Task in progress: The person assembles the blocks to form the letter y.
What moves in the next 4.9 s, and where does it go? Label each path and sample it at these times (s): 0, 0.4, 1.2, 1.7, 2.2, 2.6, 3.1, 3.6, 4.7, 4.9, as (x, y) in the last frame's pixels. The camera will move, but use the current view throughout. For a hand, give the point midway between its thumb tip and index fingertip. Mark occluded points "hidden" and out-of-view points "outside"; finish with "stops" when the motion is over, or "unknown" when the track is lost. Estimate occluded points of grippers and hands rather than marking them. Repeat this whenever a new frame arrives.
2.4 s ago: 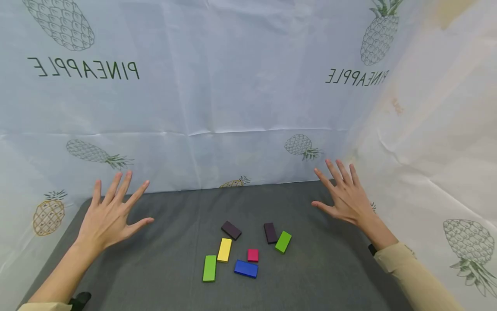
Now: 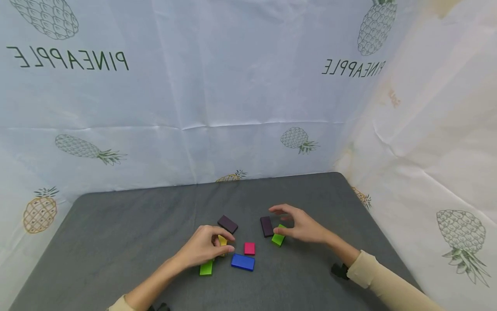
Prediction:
small red square block: (249, 249) (249, 249) (253, 248) (259, 247) stops
left hand: (233, 251) (246, 251) (252, 251) (258, 248) stops
right hand: (272, 223) (270, 225) (268, 225) (267, 225) (267, 226) (267, 226) (265, 228) (265, 229) (262, 231) (262, 232)

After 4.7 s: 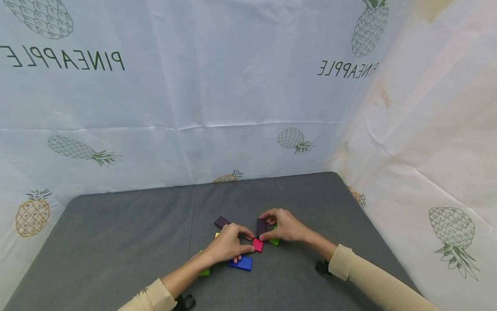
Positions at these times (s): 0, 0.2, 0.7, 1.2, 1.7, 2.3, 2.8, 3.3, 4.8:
right hand: (259, 231) (259, 232) (259, 232) (262, 229) (263, 230) (263, 230) (264, 231) (263, 231) (276, 235)

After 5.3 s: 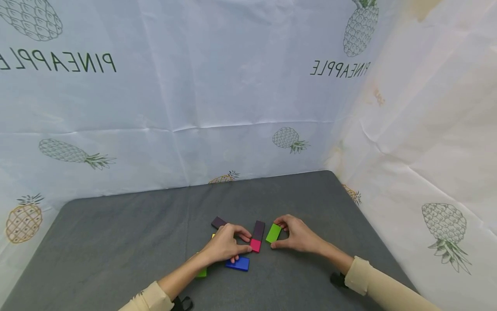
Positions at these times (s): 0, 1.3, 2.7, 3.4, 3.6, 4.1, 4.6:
green rectangular block: (273, 233) (264, 212) stops
right hand: (273, 237) (263, 214) stops

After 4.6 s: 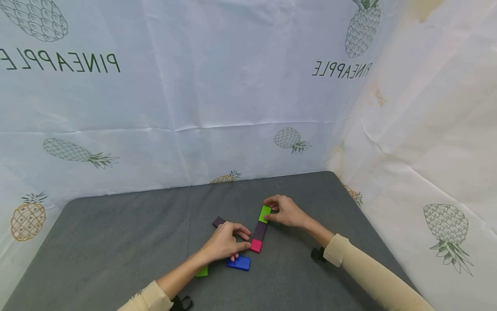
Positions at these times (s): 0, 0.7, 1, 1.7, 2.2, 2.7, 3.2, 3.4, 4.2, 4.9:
dark purple rectangular block: (219, 221) (219, 221) (219, 221) (223, 225) (223, 225) (223, 227) (229, 229) (234, 232) (239, 239) (242, 239)
left hand: (251, 244) (243, 234) (232, 227) (218, 224) (217, 225) (217, 227) (222, 230) (228, 234) (234, 239) (237, 240)
right hand: (264, 212) (255, 230) (255, 239) (254, 243) stops

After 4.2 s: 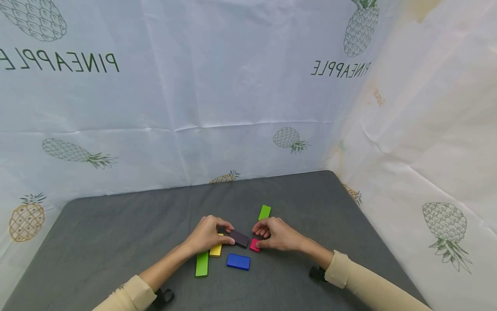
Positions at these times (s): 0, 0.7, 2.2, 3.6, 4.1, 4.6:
yellow rectangular block: (216, 251) (216, 251) (216, 251) (218, 244) (218, 243) (219, 230)
left hand: (234, 239) (236, 240) (236, 242) (221, 247) (222, 247) (222, 233)

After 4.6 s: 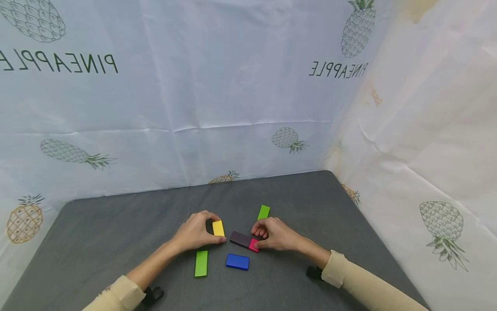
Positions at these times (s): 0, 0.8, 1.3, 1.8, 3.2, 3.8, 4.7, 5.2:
left hand: (221, 234) (225, 227) (218, 224) (217, 229) (218, 233) (217, 233) (219, 231) (235, 263)

